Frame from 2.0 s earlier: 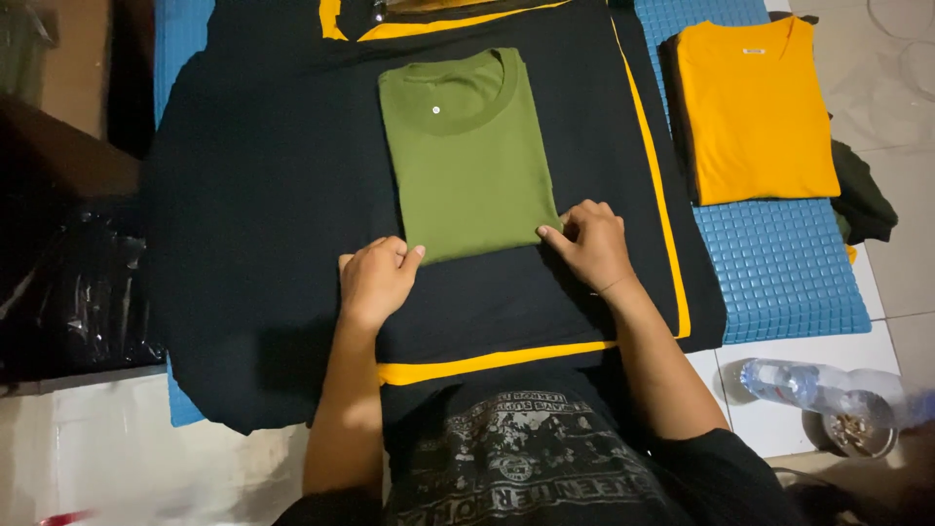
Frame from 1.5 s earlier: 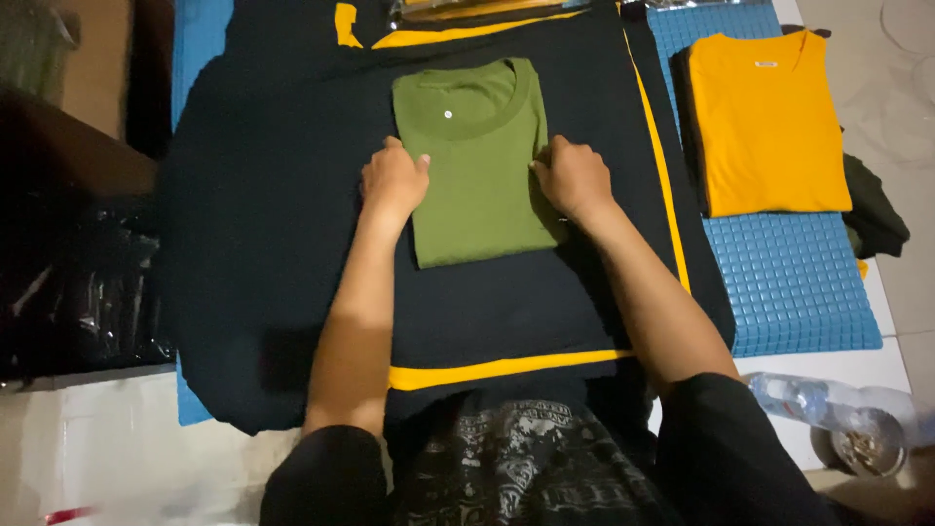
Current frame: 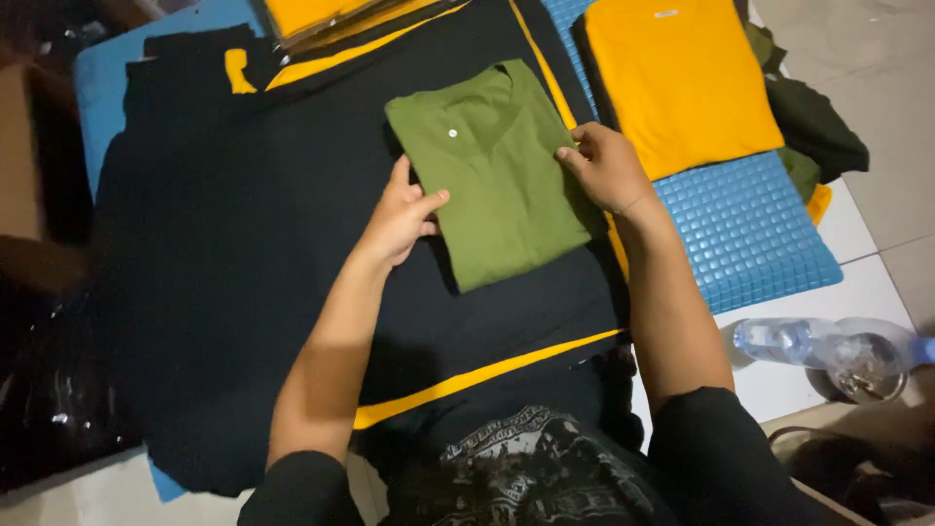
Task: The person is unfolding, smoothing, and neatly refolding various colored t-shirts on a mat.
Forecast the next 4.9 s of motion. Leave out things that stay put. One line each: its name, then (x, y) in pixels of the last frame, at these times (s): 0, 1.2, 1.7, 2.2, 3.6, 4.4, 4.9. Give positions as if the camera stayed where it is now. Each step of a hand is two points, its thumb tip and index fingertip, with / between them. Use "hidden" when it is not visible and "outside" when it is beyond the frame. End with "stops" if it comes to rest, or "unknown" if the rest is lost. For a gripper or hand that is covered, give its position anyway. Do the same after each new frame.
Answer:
folded olive green t-shirt: (497, 172) (667, 87) stops
black t-shirt with small label: (358, 241) (358, 241) (345, 224) (349, 224) (351, 226) (361, 227) (364, 234)
left hand: (446, 194)/(415, 151) (509, 284)/(513, 253) (429, 367)/(419, 360) (434, 360)/(413, 356) (376, 348)/(347, 339) (315, 398)/(305, 385) (290, 363)/(286, 373)
right hand: (560, 158)/(573, 143) (664, 108)/(678, 85) (477, 333)/(499, 323) (484, 315)/(485, 314) (544, 270)/(555, 260) (562, 296)/(562, 281) (566, 252)/(566, 250)

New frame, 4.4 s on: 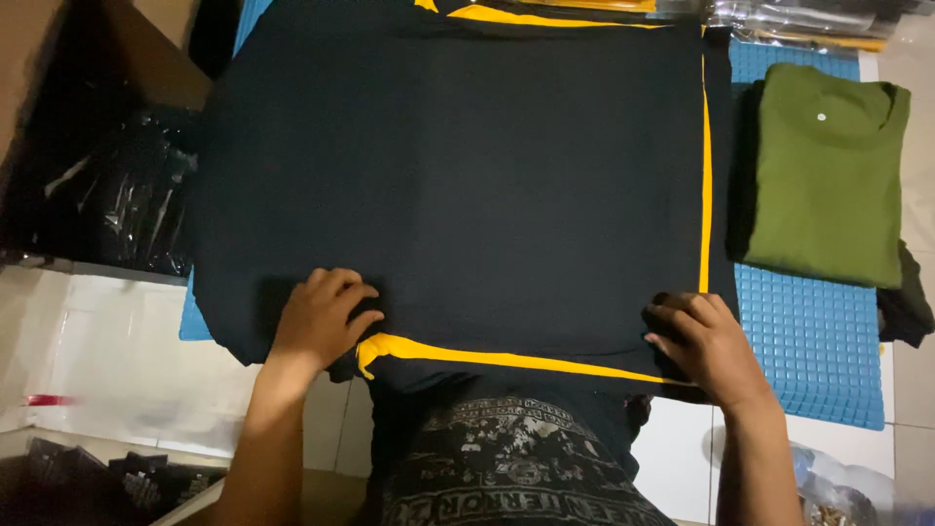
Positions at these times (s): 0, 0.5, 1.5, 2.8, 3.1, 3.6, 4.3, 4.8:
black t-shirt with small label: (460, 183) (459, 193) (463, 200) (453, 144) (464, 126) (460, 124) (459, 118) (464, 115)
left hand: (375, 314)/(370, 298) (372, 272)/(363, 279) (422, 316)/(405, 290) (166, 132)/(177, 87) (220, 117)/(214, 127) (213, 143)/(212, 158) (192, 198)/(191, 204) (205, 193)/(197, 204)
right hand: (646, 330)/(654, 317) (669, 293)/(668, 291) (683, 294)/(681, 292) (719, 168)/(721, 155) (691, 139)/(726, 105) (679, 194)/(689, 182) (688, 219)/(703, 197) (689, 225)/(713, 196)

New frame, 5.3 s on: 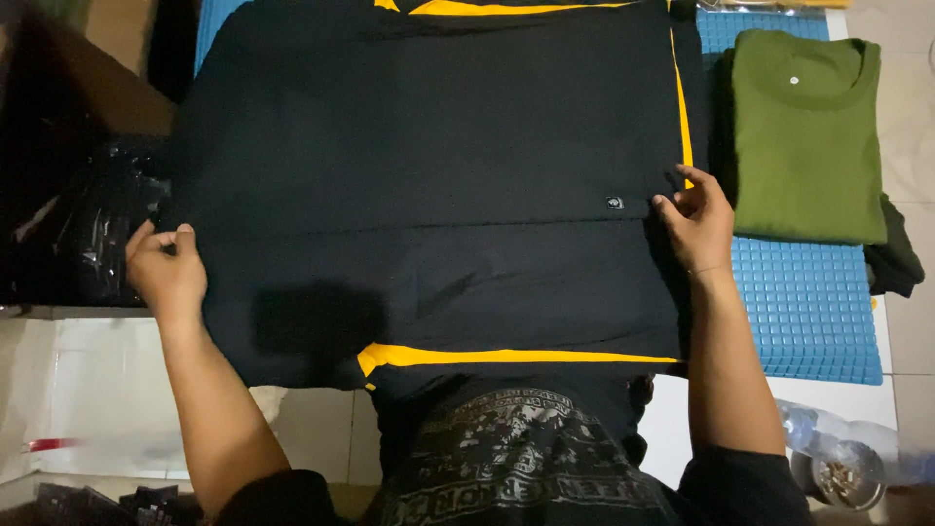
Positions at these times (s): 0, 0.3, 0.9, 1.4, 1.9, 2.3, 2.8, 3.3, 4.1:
black t-shirt with small label: (431, 124) (421, 130) (408, 132) (416, 134) (416, 134) (416, 134) (423, 151) (404, 146) (434, 149)
left hand: (186, 232)/(182, 243) (258, 185)/(224, 165) (454, 200)/(450, 155) (458, 205)/(459, 157) (312, 223)/(286, 173) (248, 202)/(217, 186) (246, 135)/(236, 120) (189, 158)/(192, 160) (321, 170)/(316, 138)
right hand: (660, 204)/(679, 171) (659, 172)/(675, 141) (621, 149)/(643, 130) (530, 193)/(546, 140) (571, 189)/(599, 138) (467, 168)/(476, 119) (336, 150)/(336, 141) (353, 173)/(312, 146) (336, 199)/(338, 152)

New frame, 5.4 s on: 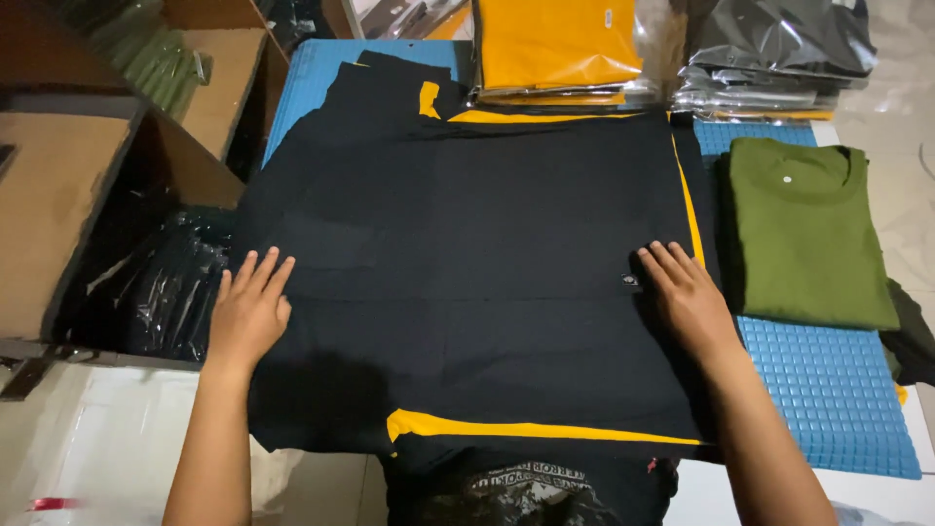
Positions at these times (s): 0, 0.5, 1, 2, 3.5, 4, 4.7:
black t-shirt with small label: (467, 212) (461, 217) (460, 261) (462, 254) (463, 249) (475, 239) (475, 265)
left hand: (281, 298)/(292, 260) (262, 285)/(280, 256) (264, 341)/(272, 305) (479, 211)/(484, 183) (427, 164)/(423, 159) (416, 218)/(418, 216) (273, 210)/(287, 199)
right hand: (657, 289)/(639, 250) (670, 278)/(655, 247) (700, 350)/(688, 308) (575, 214)/(580, 174) (633, 179)/(657, 159) (690, 225)/(692, 210) (540, 229)/(565, 215)

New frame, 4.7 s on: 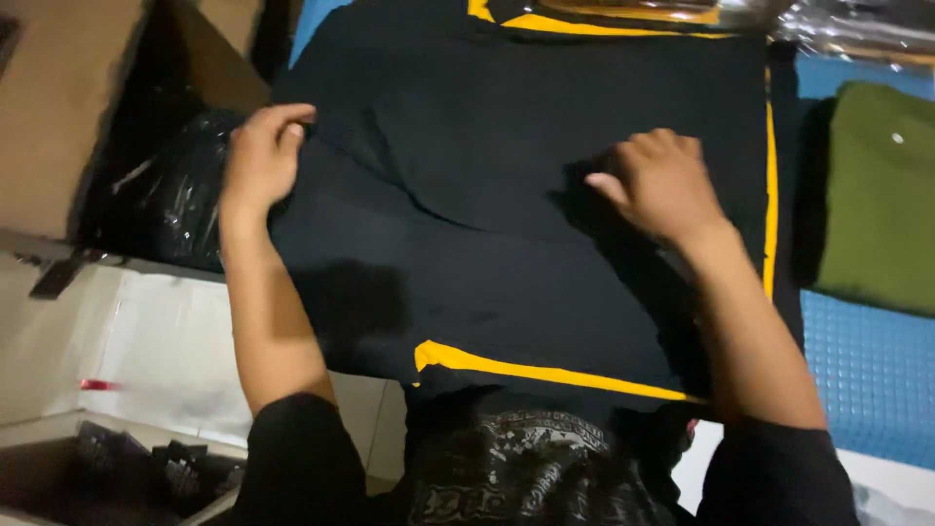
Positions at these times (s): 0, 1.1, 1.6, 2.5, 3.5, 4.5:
black t-shirt with small label: (511, 212) (502, 232) (500, 233) (497, 235) (497, 194) (502, 219)
left hand: (298, 130)/(313, 119) (273, 153)/(283, 136) (277, 154)/(284, 134) (271, 152)/(281, 137) (406, 202)/(428, 189) (566, 223)/(571, 173)
right hand: (594, 181)/(626, 167) (350, 281)/(357, 275) (351, 298)/(342, 271) (477, 264)/(467, 210) (748, 254)/(736, 217) (609, 215)/(632, 168)

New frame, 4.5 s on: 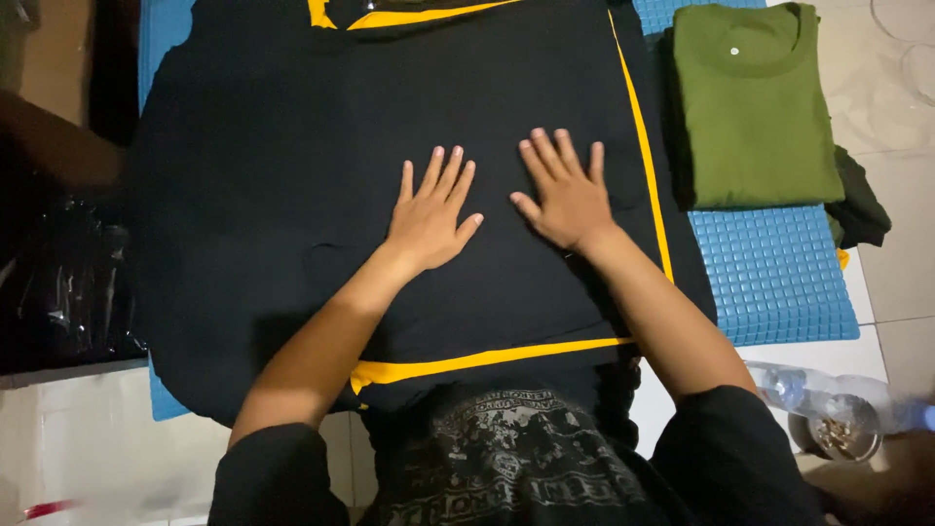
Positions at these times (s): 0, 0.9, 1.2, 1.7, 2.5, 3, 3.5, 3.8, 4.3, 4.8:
black t-shirt with small label: (397, 219) (397, 219) (397, 219) (398, 246) (412, 233) stops
left hand: (477, 216)/(469, 165) (251, 224)/(247, 196) (211, 263)/(212, 232) (241, 350)/(246, 333) (204, 257)/(176, 233) (203, 284)/(192, 263) (253, 253)/(230, 223) (315, 254)/(290, 217) (292, 207)/(254, 181) (362, 219)/(336, 175)
right hand: (516, 197)/(526, 146) (370, 253)/(350, 193) (338, 290)/(312, 282) (317, 276)/(318, 270) (317, 253)/(293, 210) (327, 264)/(299, 237) (315, 273)/(325, 266) (340, 239)/(320, 189) (398, 237)/(403, 174) (576, 200)/(606, 148)

